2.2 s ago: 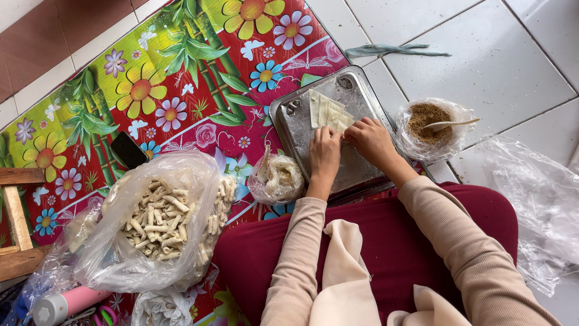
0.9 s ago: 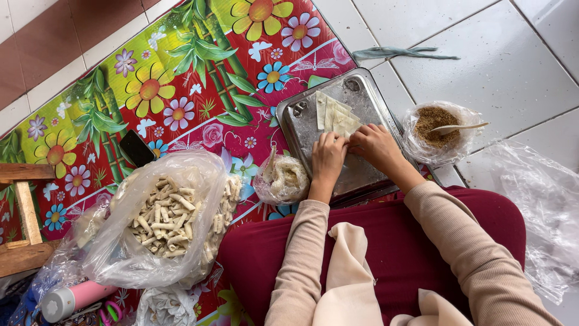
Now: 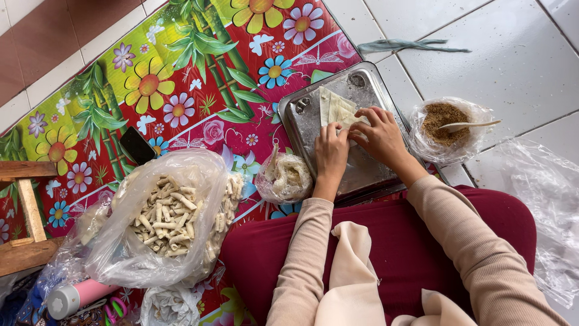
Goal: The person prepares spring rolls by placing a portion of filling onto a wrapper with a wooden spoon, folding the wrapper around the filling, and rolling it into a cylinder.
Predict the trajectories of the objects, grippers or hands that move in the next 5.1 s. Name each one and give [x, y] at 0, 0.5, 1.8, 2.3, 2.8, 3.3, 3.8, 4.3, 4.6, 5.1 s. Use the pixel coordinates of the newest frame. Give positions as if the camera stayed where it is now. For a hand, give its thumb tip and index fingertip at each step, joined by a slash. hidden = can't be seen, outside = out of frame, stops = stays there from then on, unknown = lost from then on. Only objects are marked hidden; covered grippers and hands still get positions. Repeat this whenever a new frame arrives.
small wooden spoon: [467, 125] [467, 125] [458, 132] [458, 131] [416, 140] [366, 173] [380, 163] [445, 141] [460, 143] [460, 143]
pale spring roll wrapper: [346, 117] [346, 117] [349, 131] [352, 133] [347, 160] [344, 159] [347, 160] [347, 156] [348, 155] [344, 152]
left hand: [346, 137]/[345, 130] [346, 129]/[342, 120] [339, 143]/[326, 135] [347, 144]/[339, 131] [341, 173]/[326, 151] [337, 173]/[321, 155] [343, 163]/[334, 151] [345, 163]/[343, 158] [345, 164]/[344, 158] [343, 167]/[343, 159]
right hand: [350, 138]/[353, 129] [358, 122]/[355, 110] [463, 123]/[470, 118] [471, 124]/[469, 123] [435, 133]/[431, 132] [368, 158]/[369, 154] [393, 148]/[391, 145] [451, 125]/[459, 123] [363, 163]/[372, 154] [354, 169]/[348, 158]

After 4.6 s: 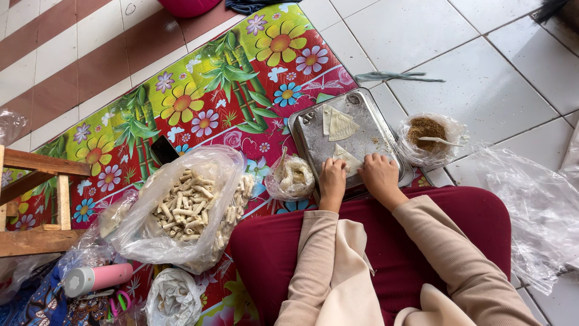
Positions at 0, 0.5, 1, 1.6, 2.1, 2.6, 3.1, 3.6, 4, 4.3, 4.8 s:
pale spring roll wrapper: [347, 162] [345, 158] [343, 159] [341, 155] [340, 155] [339, 154] [340, 153] [339, 154] [338, 154] [337, 155] [334, 150]
left hand: [345, 170]/[344, 164] [343, 171]/[343, 164] [339, 163]/[336, 161] [340, 164]/[338, 160] [336, 161]/[336, 159] [334, 161]/[335, 159] [335, 160]/[336, 157] [336, 157]/[335, 153] [333, 157]/[333, 154] [336, 157]/[333, 152] [335, 155]/[332, 148]
right hand: [361, 169]/[369, 161] [353, 172]/[348, 163] [348, 160]/[348, 155] [344, 164]/[347, 161] [344, 161]/[345, 157] [345, 158]/[345, 156] [343, 159]/[344, 154] [342, 157]/[343, 153] [341, 156]/[341, 154] [341, 155]/[341, 152] [340, 151]/[339, 147]

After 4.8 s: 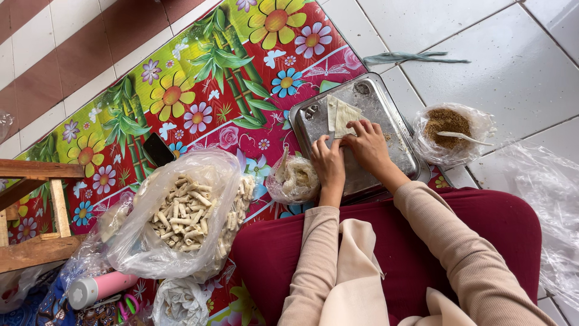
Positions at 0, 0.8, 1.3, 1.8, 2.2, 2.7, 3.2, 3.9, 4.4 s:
small wooden spoon: [462, 137] [462, 137] [451, 137] [454, 136] [458, 136] [442, 134] [371, 158] [374, 150] [450, 131]
pale spring roll wrapper: [347, 118] [347, 118] [347, 118] [347, 118] [354, 124] [359, 157] [359, 158] [362, 156] [363, 156]
left hand: [341, 148]/[337, 140] [332, 143]/[340, 144] [209, 179]/[198, 182] [340, 137]/[329, 130] [345, 136]/[342, 136] [346, 166]/[340, 166] [348, 166]/[340, 165] [353, 160]/[347, 161] [359, 164]/[356, 161]
right hand: [346, 144]/[345, 139] [371, 149]/[335, 140] [459, 137]/[463, 124] [466, 139]/[468, 137] [469, 143]/[471, 139] [460, 134]/[454, 137] [389, 154]/[385, 154] [396, 149]/[389, 146] [449, 135]/[462, 134]

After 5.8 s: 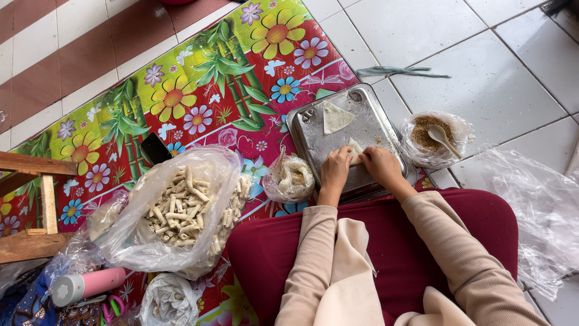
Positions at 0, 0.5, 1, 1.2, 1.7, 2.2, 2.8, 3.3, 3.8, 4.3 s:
pale spring roll wrapper: [355, 154] [353, 151] [356, 153] [353, 150] [352, 149] [351, 149] [352, 151] [352, 151] [350, 145] [346, 143]
left hand: [353, 157]/[350, 152] [355, 162]/[351, 159] [353, 159]/[352, 156] [348, 161]/[350, 158] [348, 157]/[349, 154] [348, 155]/[349, 153] [348, 156]/[348, 154] [348, 154]/[348, 149] [348, 152]/[349, 141] [347, 139]/[350, 140]
right hand: [361, 156]/[365, 156] [359, 158]/[362, 155] [359, 157]/[363, 156] [358, 158]/[360, 156] [357, 158]/[358, 155] [355, 156]/[354, 151] [356, 155]/[357, 152] [355, 154]/[356, 149] [354, 146]/[358, 142] [369, 148]/[346, 125]

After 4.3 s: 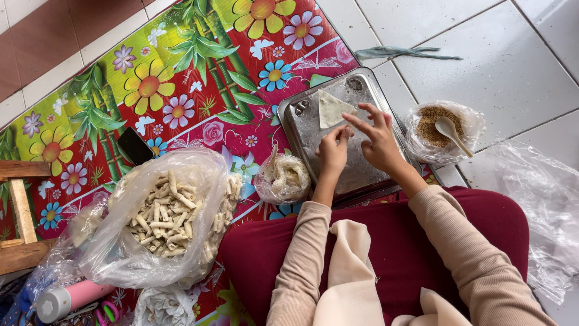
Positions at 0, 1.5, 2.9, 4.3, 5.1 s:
small wooden spoon: [452, 135] [450, 121] [390, 132] [350, 163] [442, 134]
pale spring roll wrapper: [332, 110] [332, 107] [346, 143] [339, 155] [339, 156]
left hand: [347, 130]/[350, 130] [328, 127]/[325, 120] [334, 147]/[334, 151] [334, 157]/[326, 157] [332, 161]/[324, 158]
right hand: [372, 142]/[346, 118] [466, 126]/[463, 126] [409, 136]/[406, 136] [368, 159]/[363, 155] [446, 131]/[461, 137]

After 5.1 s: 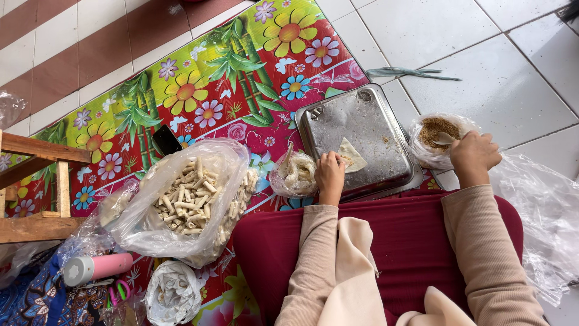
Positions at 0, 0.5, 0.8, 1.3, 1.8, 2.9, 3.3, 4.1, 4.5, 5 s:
pale spring roll wrapper: [351, 158] [349, 155] [347, 152] [347, 152] [348, 153] [348, 149] stops
left hand: [344, 163]/[337, 160] [344, 162]/[337, 159] [344, 161]/[338, 158] [342, 169]/[342, 162] [343, 156]/[338, 155] [344, 155]/[343, 151] [343, 155]/[344, 152] [344, 155]/[342, 151] [344, 154]/[342, 147] [344, 151]/[342, 146]
right hand: [452, 141]/[466, 147] [361, 164]/[363, 161] [357, 170]/[351, 160] [354, 167]/[354, 162] [355, 155]/[356, 152] [349, 158]/[353, 155] [350, 155]/[352, 152] [348, 158]/[349, 152] [350, 155]/[349, 151] [350, 153]/[350, 150]

